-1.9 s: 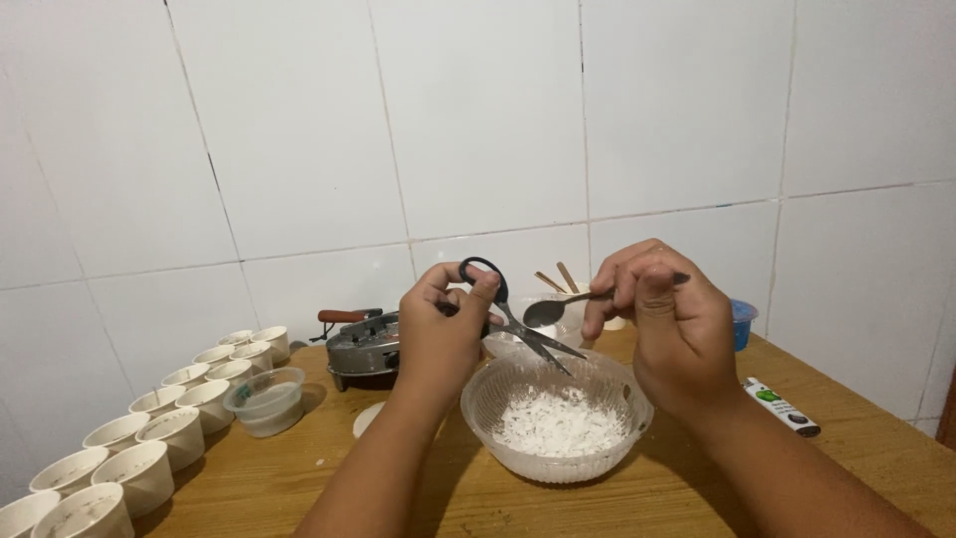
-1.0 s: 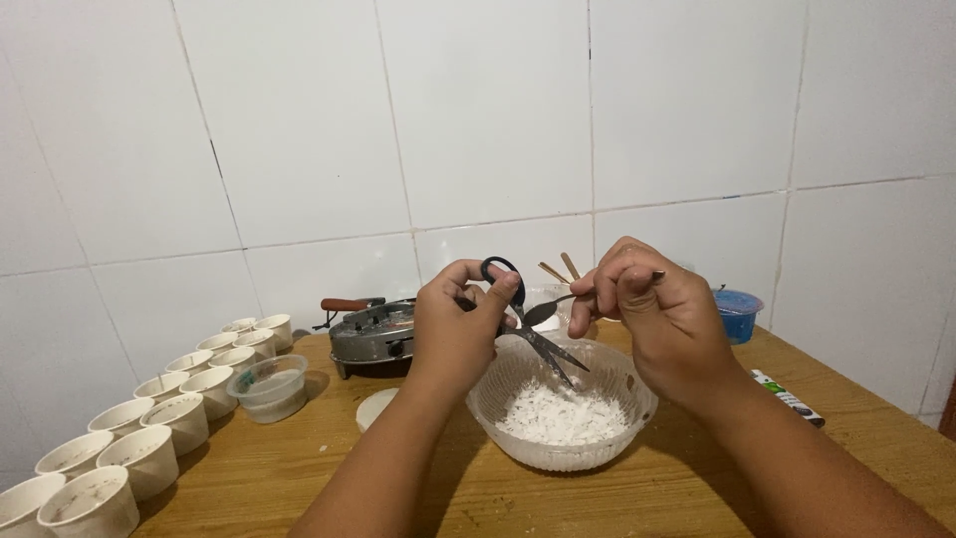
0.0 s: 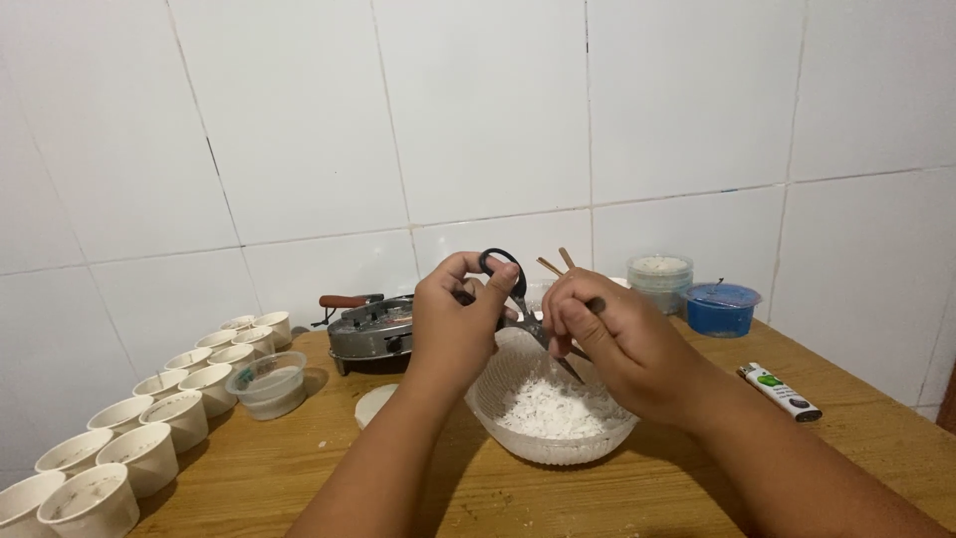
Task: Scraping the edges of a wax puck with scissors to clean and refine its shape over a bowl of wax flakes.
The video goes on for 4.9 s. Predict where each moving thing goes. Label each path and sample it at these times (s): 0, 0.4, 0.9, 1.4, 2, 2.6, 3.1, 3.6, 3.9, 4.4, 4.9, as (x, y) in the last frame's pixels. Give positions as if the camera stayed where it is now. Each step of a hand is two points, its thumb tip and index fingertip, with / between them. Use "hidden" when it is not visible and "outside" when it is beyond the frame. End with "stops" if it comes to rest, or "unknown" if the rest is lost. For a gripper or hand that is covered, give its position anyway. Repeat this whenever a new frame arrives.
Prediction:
black-handled scissors: (526, 315) (521, 323) (523, 325) (523, 325) (523, 331) (522, 326) (517, 322) (523, 326) (522, 323) (507, 309) (498, 310)
small metal spoon: (571, 309) (585, 291) (579, 298) (580, 304) (588, 306) (601, 295) (591, 300) (595, 298) (602, 293) (581, 303) (612, 294)
left hand: (514, 266)/(508, 277) (506, 265)/(503, 277) (506, 266)/(507, 278) (505, 265)/(510, 277) (510, 266)/(517, 285) (512, 260)/(513, 274) (496, 251)/(498, 270) (505, 256)/(508, 272) (496, 253)/(505, 264) (472, 236)/(482, 251) (470, 235)/(474, 248)
right hand: (569, 294)/(560, 342) (613, 270)/(586, 315) (607, 271)/(579, 320) (585, 288)/(563, 338) (565, 288)/(556, 339) (575, 283)/(557, 307) (561, 297)/(551, 291) (566, 295)/(556, 294) (574, 286)/(563, 286) (564, 306)/(551, 311) (597, 295)/(587, 283)

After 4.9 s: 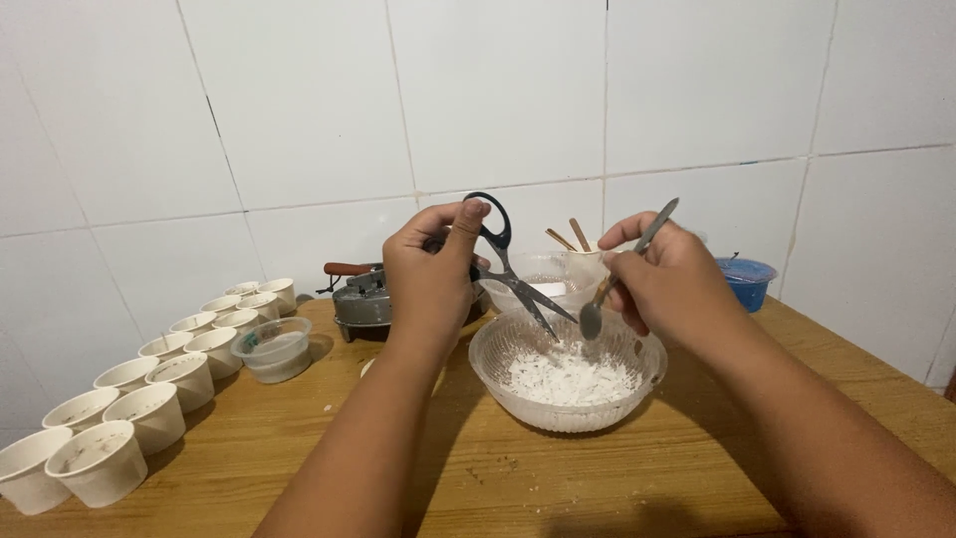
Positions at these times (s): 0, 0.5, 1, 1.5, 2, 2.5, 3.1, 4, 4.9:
black-handled scissors: (509, 278) (530, 287) (505, 268) (501, 263) (494, 256) (480, 263) (494, 271) (493, 265) (528, 293)
small metal spoon: (627, 265) (609, 252) (626, 266) (621, 276) (634, 276) (648, 239) (581, 285) (630, 245) (635, 242)
left hand: (482, 198)/(485, 213) (509, 216)/(509, 222) (470, 201)/(473, 212) (461, 198)/(472, 211) (444, 192)/(460, 206) (433, 209)/(445, 223) (454, 215)/(459, 228) (449, 202)/(457, 216) (511, 221)/(511, 231)
right hand: (612, 265)/(602, 253) (595, 239)/(589, 257) (609, 240)/(601, 273) (603, 240)/(598, 278) (617, 260)/(615, 239) (652, 200)/(626, 238) (570, 272)/(556, 293) (658, 192)/(622, 248) (684, 186)/(646, 250)

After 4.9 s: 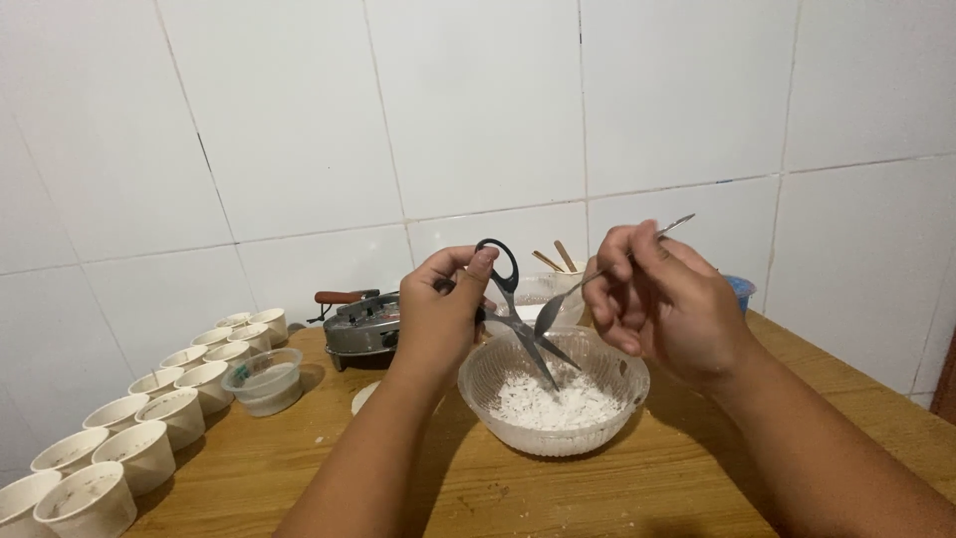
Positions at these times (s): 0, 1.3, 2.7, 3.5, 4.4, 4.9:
black-handled scissors: (512, 318) (530, 335) (515, 327) (503, 309) (513, 314) (539, 288)
small metal spoon: (609, 267) (626, 281) (626, 275) (614, 298) (601, 288) (595, 266)
left hand: (492, 250)/(493, 259) (518, 266)/(519, 272) (493, 254)/(498, 269) (469, 244)/(479, 259) (470, 243)/(477, 261) (553, 283)/(539, 296)
right hand: (651, 214)/(620, 275) (627, 248)/(636, 275) (661, 210)/(629, 284) (620, 247)/(628, 286) (618, 249)/(616, 280) (593, 248)/(560, 267)

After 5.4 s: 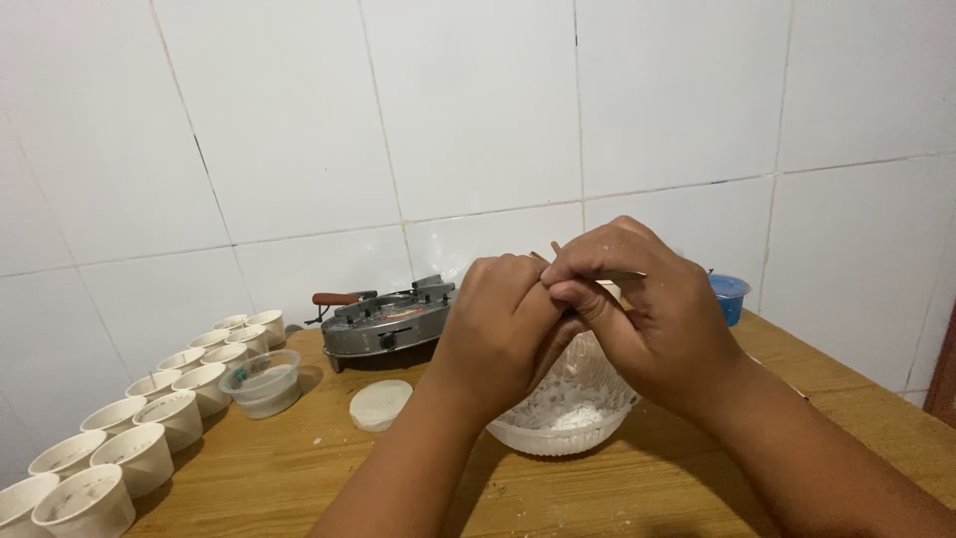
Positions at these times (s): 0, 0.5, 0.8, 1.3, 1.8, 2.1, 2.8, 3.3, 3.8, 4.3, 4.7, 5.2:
black-handled scissors: (565, 306) (548, 284) (562, 293) (609, 277) (571, 307) (567, 315) (564, 313) (563, 309) (548, 293) (565, 294) (596, 265) (599, 218)
small metal spoon: (592, 276) (528, 254) (517, 245) (217, 262) (262, 316) (282, 323) (370, 255) (378, 299) hidden hidden hidden hidden
round wax puck: (381, 405) (381, 405) (381, 405) (381, 405) (381, 405) (381, 405) (381, 405) (381, 405) (381, 405) (380, 405) (459, 334) (532, 289)
left hand: (580, 315)/(562, 289) (551, 293)/(538, 291) (575, 316)/(551, 274) (232, 285)/(265, 266) (239, 341)/(289, 331) (258, 348)/(306, 344) (374, 257)/(389, 256) (357, 295)/(383, 296) (390, 411)/(370, 349) (397, 428)/(373, 377) (470, 383)/(452, 286) (540, 357)/(522, 256)
right hand: (562, 284)/(555, 271) (554, 319)/(528, 283) (565, 325)/(541, 280) (564, 317)/(594, 233) (545, 348)/(541, 285) (560, 329)/(529, 297) (556, 329)/(528, 300) (552, 323)/(520, 289) (553, 291)/(536, 255) (594, 254)/(578, 258) (653, 212)/(624, 240) (634, 232)/(632, 248)

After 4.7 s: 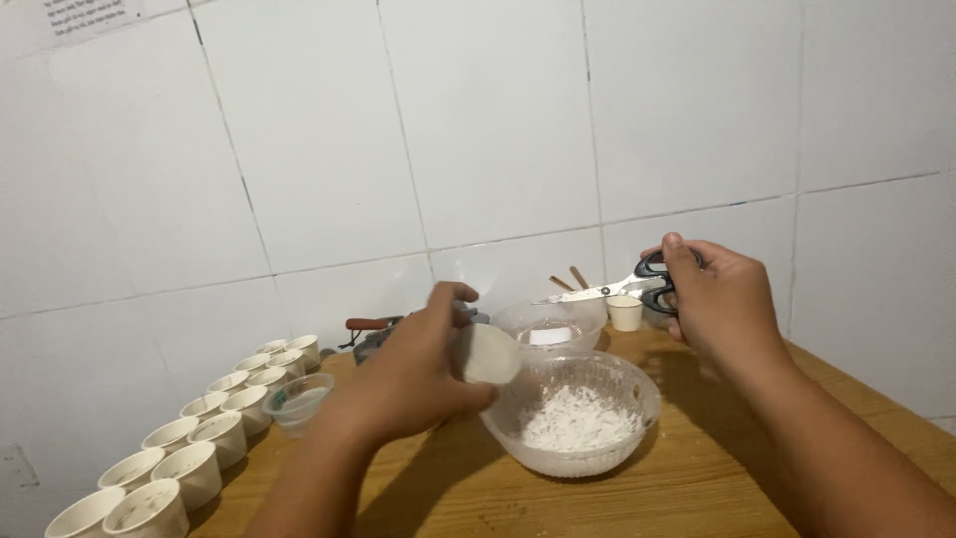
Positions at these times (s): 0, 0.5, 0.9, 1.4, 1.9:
black-handled scissors: (615, 288) (617, 243) (611, 229) (605, 243) (599, 236)
round wax puck: (485, 356) (550, 314) (539, 306) (518, 300) (514, 296)
left hand: (496, 402)/(478, 310) (562, 377)/(543, 282) (536, 349)/(560, 271) (498, 280)/(513, 266) (505, 287)/(511, 275)
right hand: (668, 237)/(642, 264) (651, 256)/(651, 271) (646, 249)/(663, 271) (664, 241)/(662, 280) (656, 249)/(647, 274)

